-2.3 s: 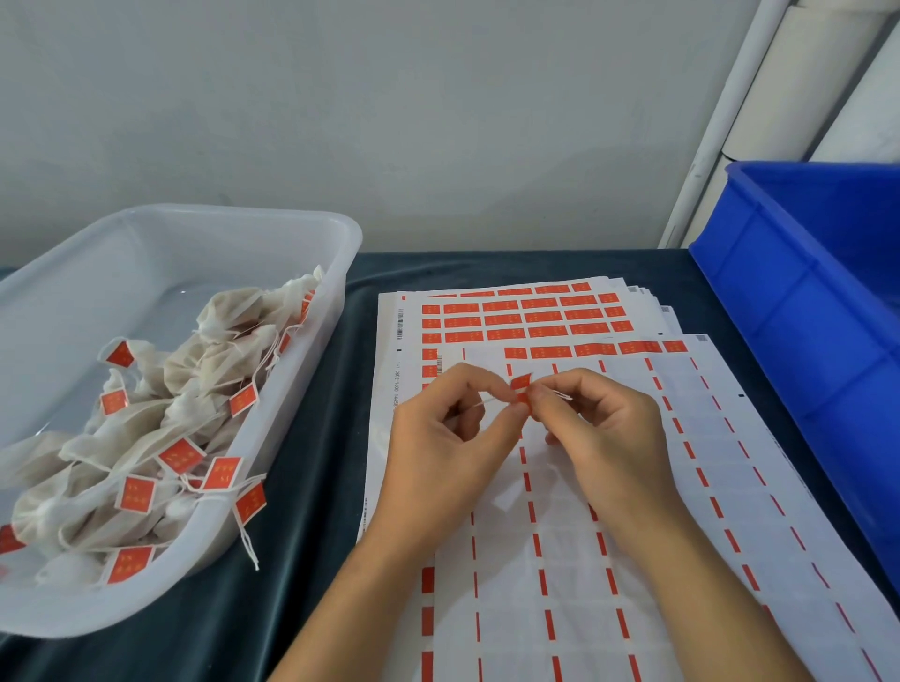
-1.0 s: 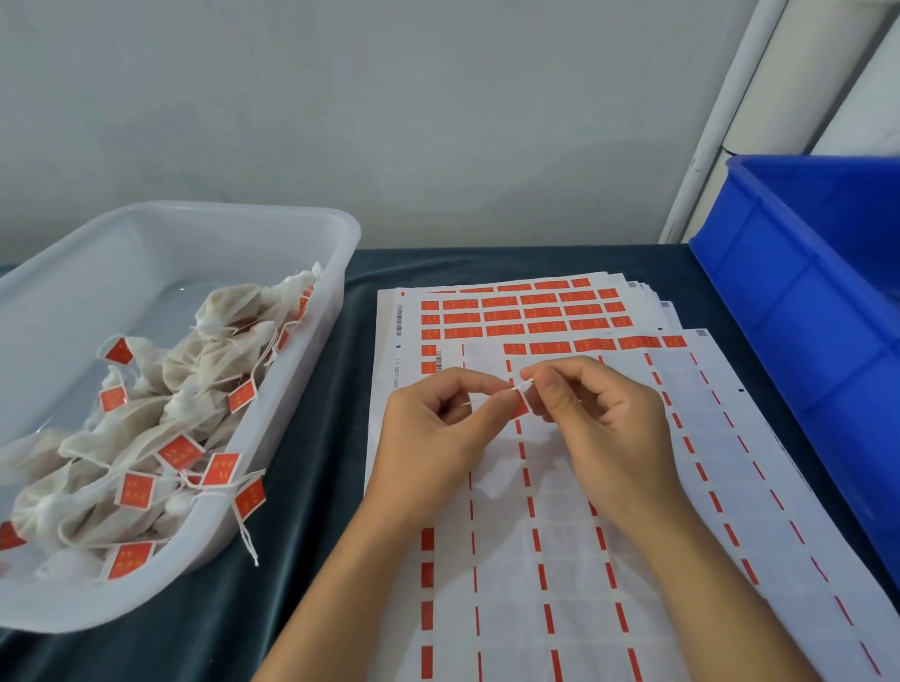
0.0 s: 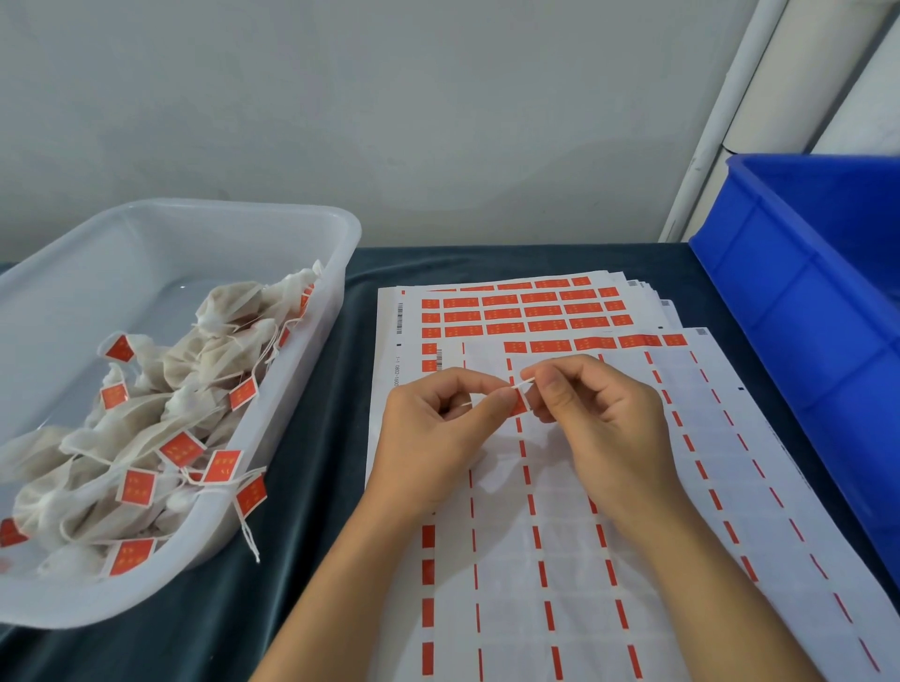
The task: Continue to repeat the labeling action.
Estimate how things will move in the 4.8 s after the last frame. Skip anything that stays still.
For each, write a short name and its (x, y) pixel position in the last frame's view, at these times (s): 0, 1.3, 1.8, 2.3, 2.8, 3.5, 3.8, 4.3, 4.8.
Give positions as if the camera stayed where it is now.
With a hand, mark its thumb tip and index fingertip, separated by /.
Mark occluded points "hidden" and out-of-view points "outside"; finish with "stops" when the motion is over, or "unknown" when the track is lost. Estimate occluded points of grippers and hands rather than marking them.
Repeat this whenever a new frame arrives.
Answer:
white drawstring tea bag: (457, 409) (475, 403) hidden hidden hidden (445, 415) (449, 436) (307, 420) (151, 402)
red sticker label: (520, 397) (520, 401) (519, 405) (519, 407) (522, 411) (523, 396) (499, 390) (382, 403) (136, 471)
left hand: (507, 385)/(512, 389) (505, 396)/(503, 398) (507, 389)/(509, 403) (510, 392)/(510, 403) (514, 399)/(514, 406) (480, 396)/(475, 390) (456, 387)/(449, 374) (57, 297)/(48, 311) (164, 378)/(167, 373)
right hand: (546, 368)/(528, 378) (524, 382)/(518, 385) (522, 389)/(517, 390) (522, 389)/(519, 391) (524, 397)/(521, 399) (531, 381)/(532, 380) (513, 374)/(511, 359) (387, 388)/(374, 373) (147, 479)/(105, 442)

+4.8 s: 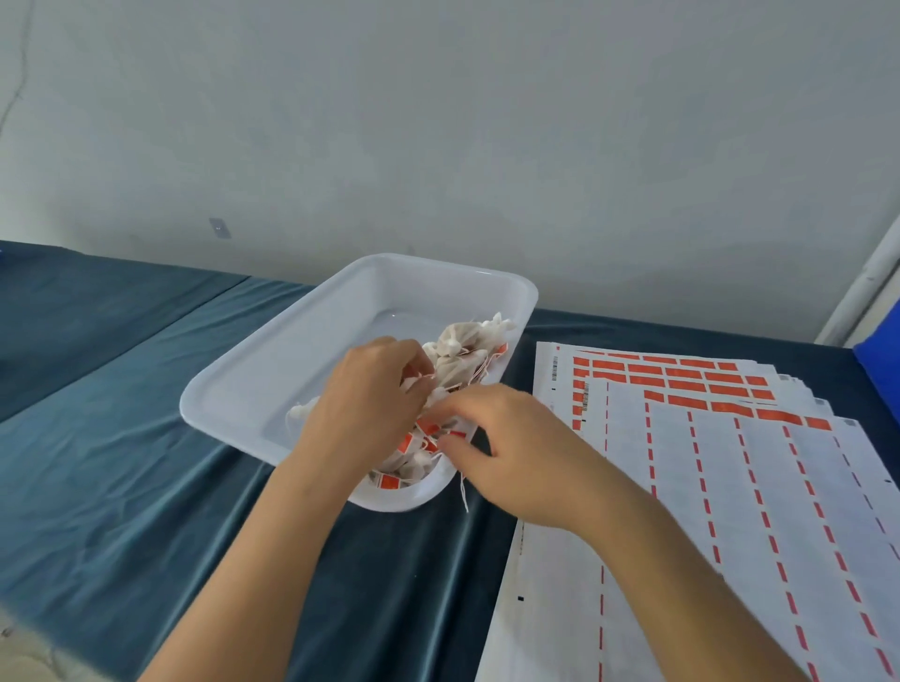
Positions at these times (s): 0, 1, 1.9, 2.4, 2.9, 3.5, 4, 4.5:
white drawstring tea bag: hidden outside outside outside outside (691, 468) (663, 455) (669, 453)
left hand: (430, 376)/(430, 373) (709, 498)/(732, 514) (862, 595)/(865, 565) (856, 591)/(858, 566) (848, 558)/(862, 544) (678, 442)/(671, 461) (647, 441)/(648, 447) (641, 438)/(683, 459)
right hand: (434, 432)/(417, 405) (737, 526)/(724, 531) outside outside outside (668, 426)/(651, 404) (686, 442)/(694, 424) (628, 476)/(645, 425)

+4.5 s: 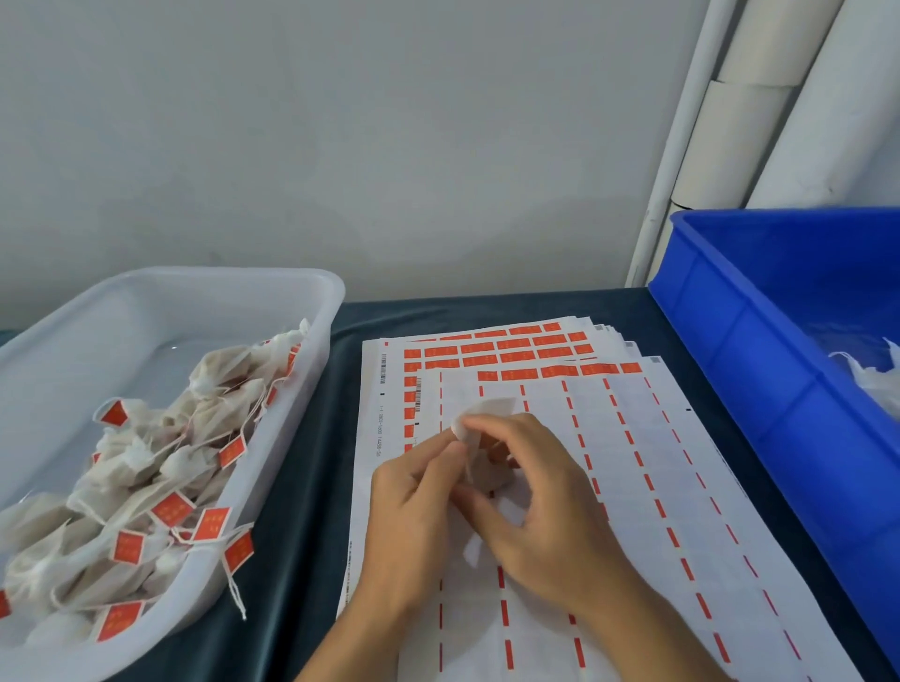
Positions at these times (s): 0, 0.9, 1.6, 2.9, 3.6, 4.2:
white drawstring tea bag: (481, 457) (473, 451) (472, 475) (463, 474) (488, 497) (455, 473)
left hand: (458, 442)/(504, 452) (471, 439)/(464, 437) (480, 445)/(478, 451) (473, 434)/(483, 470) (492, 444)/(517, 481) (459, 429)/(487, 459)
right hand: (451, 491)/(459, 424) (506, 438)/(501, 417) (523, 433)/(516, 432) (574, 407)/(567, 363) (521, 438)/(521, 443) (513, 438)/(513, 441)

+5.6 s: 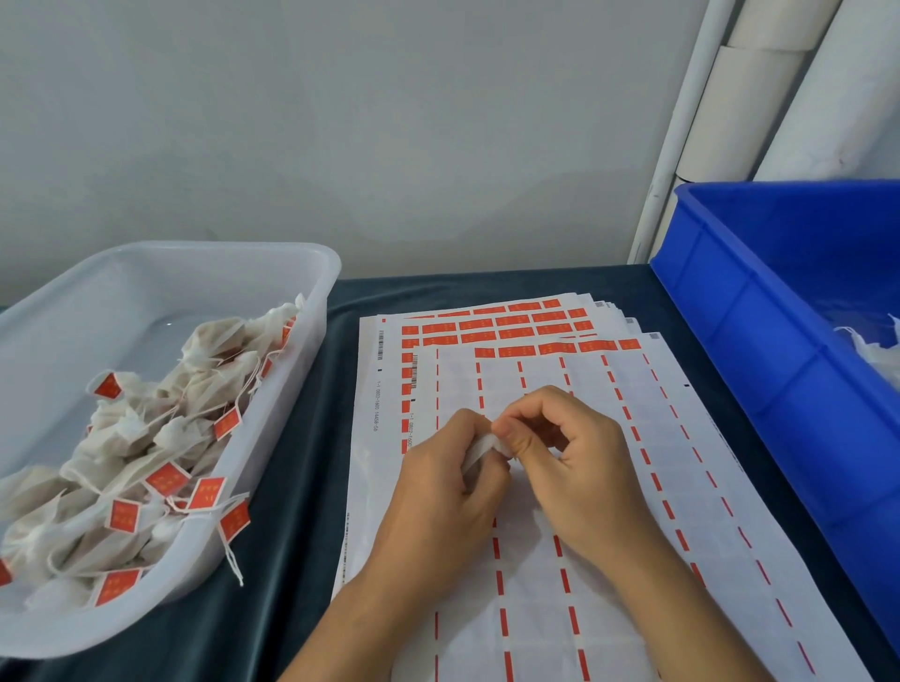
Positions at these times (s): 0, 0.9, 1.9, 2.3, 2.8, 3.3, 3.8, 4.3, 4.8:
white drawstring tea bag: (481, 453) (464, 434) (468, 436) (469, 440) (463, 441) (459, 432) (462, 442) stops
left hand: (497, 441)/(508, 454) (483, 415)/(494, 420) (494, 416)/(509, 445) (486, 414)/(510, 448) (477, 414)/(504, 445) (473, 424)/(501, 439) (476, 435)/(493, 461) (480, 428)/(497, 457) (489, 435)/(493, 448)
right hand: (503, 422)/(496, 422) (495, 426)/(493, 421) (505, 418)/(498, 407) (503, 423)/(503, 415) (496, 435)/(492, 426) (483, 447)/(491, 425) (489, 443)/(498, 429) (486, 446)/(499, 433) (485, 448)/(501, 443)

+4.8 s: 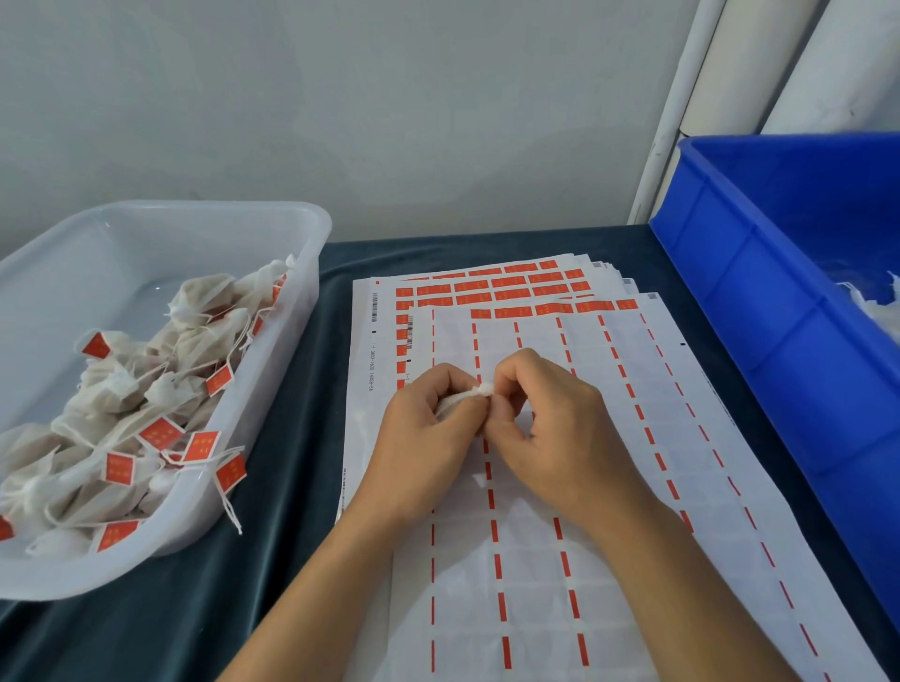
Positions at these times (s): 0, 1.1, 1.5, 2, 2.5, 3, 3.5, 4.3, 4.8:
white drawstring tea bag: (460, 401) (452, 404) (456, 401) (453, 399) (453, 397) (457, 403) (459, 416) (456, 432) (463, 438)
left hand: (484, 391)/(487, 404) (490, 383)/(498, 388) (494, 385)/(493, 381) (491, 389)/(488, 379) (486, 381)/(488, 369) (489, 378)/(499, 384) (499, 389)/(513, 411) (466, 374)/(485, 403) (477, 386)/(500, 408)
right hand: (480, 404)/(495, 399) (490, 372)/(491, 366) (501, 362)/(507, 367) (527, 343)/(504, 372) (526, 356)/(509, 346) (494, 377)/(488, 377) (509, 364)/(494, 368) (485, 396)/(481, 367) (476, 393)/(469, 375)

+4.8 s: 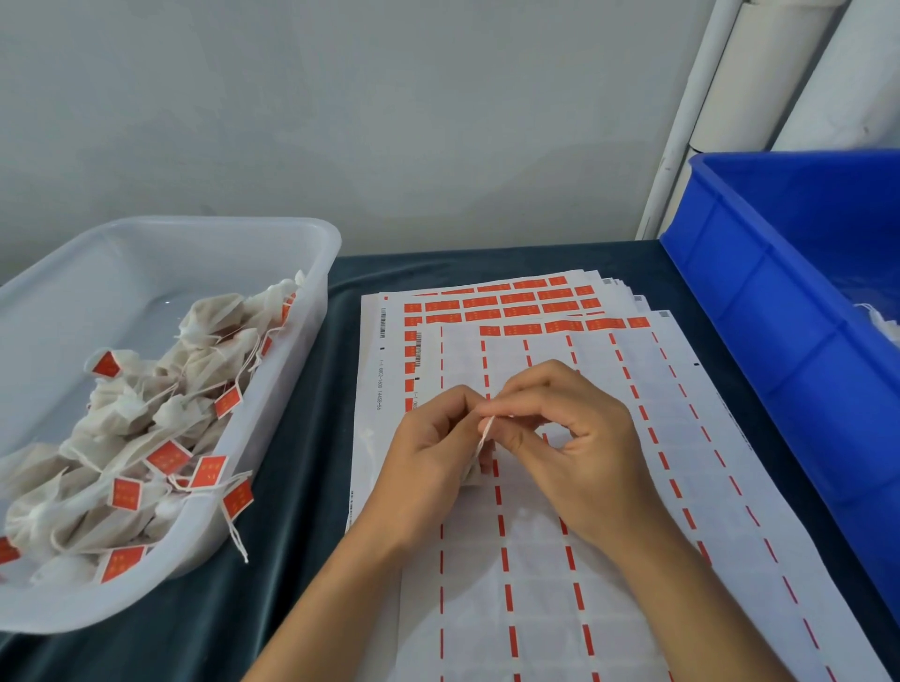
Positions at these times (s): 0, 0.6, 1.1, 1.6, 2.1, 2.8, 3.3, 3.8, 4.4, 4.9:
white drawstring tea bag: (474, 464) (493, 464) hidden hidden hidden hidden hidden (488, 466) (479, 457) (476, 457)
red sticker label: (523, 329) (523, 329) (523, 329) hidden hidden hidden hidden (548, 277) (553, 339) (540, 364)
left hand: (488, 409)/(512, 432) (512, 407)/(531, 439) (495, 409)/(516, 442) (488, 417)/(506, 450) (487, 421)/(497, 453) (491, 424)/(509, 450) (494, 411)/(511, 443) (486, 393)/(502, 406) (469, 379)/(486, 394) (465, 375)/(484, 392)
right hand: (487, 419)/(480, 398) (576, 367)/(556, 385) (559, 324)/(557, 331) (438, 323)/(473, 332) (448, 318)/(466, 342) (458, 315)/(466, 342) (472, 307)/(475, 328) (566, 259)/(554, 268) (560, 349)/(541, 342) (539, 367)/(541, 338)

